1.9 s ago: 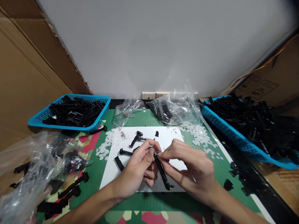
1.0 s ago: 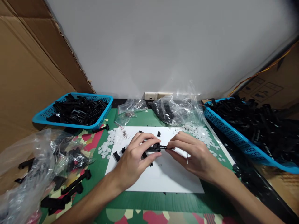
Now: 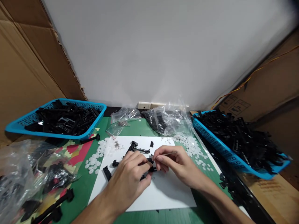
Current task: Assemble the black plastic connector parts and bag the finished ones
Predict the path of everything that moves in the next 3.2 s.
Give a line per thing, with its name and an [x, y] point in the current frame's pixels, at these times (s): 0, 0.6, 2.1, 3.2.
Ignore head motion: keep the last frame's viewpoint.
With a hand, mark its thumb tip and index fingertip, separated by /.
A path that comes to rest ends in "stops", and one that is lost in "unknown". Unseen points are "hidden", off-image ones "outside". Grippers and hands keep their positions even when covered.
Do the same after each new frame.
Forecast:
thin metal pick tool: hidden [163, 149] [161, 150] [160, 155]
left hand: [148, 170]/[152, 171] [150, 169]/[151, 172] [151, 170]/[152, 171] [149, 171]/[149, 177]
right hand: [158, 153]/[155, 161] [156, 152]/[156, 166] [153, 152]/[156, 168] [153, 159]/[161, 173]

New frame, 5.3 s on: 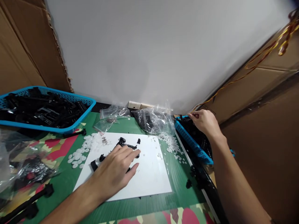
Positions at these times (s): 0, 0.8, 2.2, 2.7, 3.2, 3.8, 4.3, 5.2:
black plastic connector: [134, 156] [133, 155] [131, 146] [135, 153] [137, 156] [139, 158] stops
left hand: [135, 161]/[140, 155] [130, 155]/[131, 155] [139, 145]/[133, 136] [140, 146]/[138, 141] [138, 148]/[142, 145] [141, 150]/[143, 146] [141, 151]/[143, 147] [141, 152]/[142, 148]
right hand: [189, 115]/[190, 116] [157, 139]/[155, 141] [145, 151]/[143, 149] [147, 149]/[145, 148] [150, 147]/[146, 149] [148, 148]/[146, 150] [146, 149]/[146, 151] [148, 153]/[144, 151]

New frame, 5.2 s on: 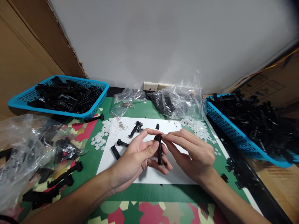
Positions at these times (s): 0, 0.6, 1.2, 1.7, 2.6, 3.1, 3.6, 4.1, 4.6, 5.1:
black plastic connector: [159, 150] [161, 151] [160, 151] [161, 153] [161, 154] [161, 154] [153, 147] [150, 143] [152, 145] [159, 152]
left hand: [161, 141]/[162, 135] [163, 141]/[163, 136] [161, 141]/[162, 137] [162, 143]/[165, 138] [163, 143]/[166, 140] [162, 143]/[166, 139] [162, 142]/[156, 131] [159, 138]/[153, 128] [160, 138]/[156, 131] [159, 139]/[164, 136]
right hand: [169, 141]/[164, 140] [167, 140]/[166, 139] [168, 142]/[164, 140] [169, 141]/[168, 142] [170, 144]/[166, 144] [172, 143]/[167, 142] [163, 143]/[161, 143] [161, 142]/[163, 143] [165, 142]/[166, 144] [169, 142]/[169, 145]

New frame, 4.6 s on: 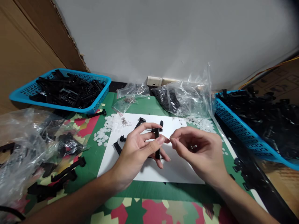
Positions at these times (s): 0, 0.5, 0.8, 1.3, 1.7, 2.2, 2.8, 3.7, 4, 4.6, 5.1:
black plastic connector: [157, 144] [164, 151] [166, 153] [167, 155] [168, 157] [171, 159] [169, 158] [163, 139] [163, 140] [161, 144] [158, 144]
thin metal pick tool: hidden hidden hidden hidden [195, 162] [201, 170] [194, 175] [182, 159] [180, 146] [178, 124] [172, 128]
left hand: [166, 137]/[162, 129] [165, 137]/[170, 134] [166, 140]/[171, 136] [169, 142]/[171, 138] [170, 143]/[173, 139] [171, 145]/[175, 141] [169, 146]/[171, 142] [162, 137]/[163, 132] [158, 142]/[164, 137] [156, 145]/[160, 147] [156, 145]/[159, 147]
right hand: [171, 140]/[172, 142] [176, 141]/[175, 143] [177, 142]/[174, 144] [176, 144]/[175, 149] [179, 145]/[175, 149] [179, 148]/[179, 153] [177, 148]/[175, 155] [172, 146]/[172, 147] [175, 141]/[172, 143] [171, 128]/[168, 140] [166, 131]/[166, 142]

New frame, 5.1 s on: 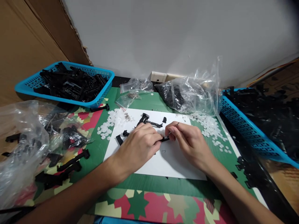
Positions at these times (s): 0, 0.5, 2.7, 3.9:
left hand: [160, 140]/[162, 143] [160, 139]/[161, 144] [146, 121]/[154, 122] [147, 129]/[151, 132]

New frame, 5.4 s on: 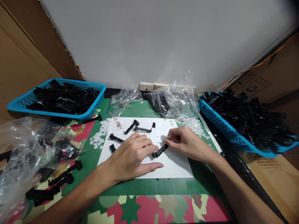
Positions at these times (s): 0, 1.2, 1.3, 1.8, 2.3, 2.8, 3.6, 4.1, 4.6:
black plastic connector: [160, 151] [154, 150] [154, 149] [153, 146] [147, 139] [144, 138] [144, 139] [142, 137] [122, 120]
left hand: [161, 163]/[158, 152] [149, 148]/[151, 149] [149, 148]/[151, 149] [149, 147]/[152, 147] [152, 141]/[156, 136] [150, 139]/[153, 139] [150, 139]/[153, 139] [145, 135]/[150, 135] [131, 120]/[134, 117]
right hand: [164, 140]/[173, 146] [164, 120]/[165, 120] [164, 121]/[166, 120] [164, 127]/[167, 128] [156, 136]/[159, 141] [154, 139]/[155, 140] [155, 136]/[155, 139] [162, 129]/[160, 131] [147, 140]/[145, 140]

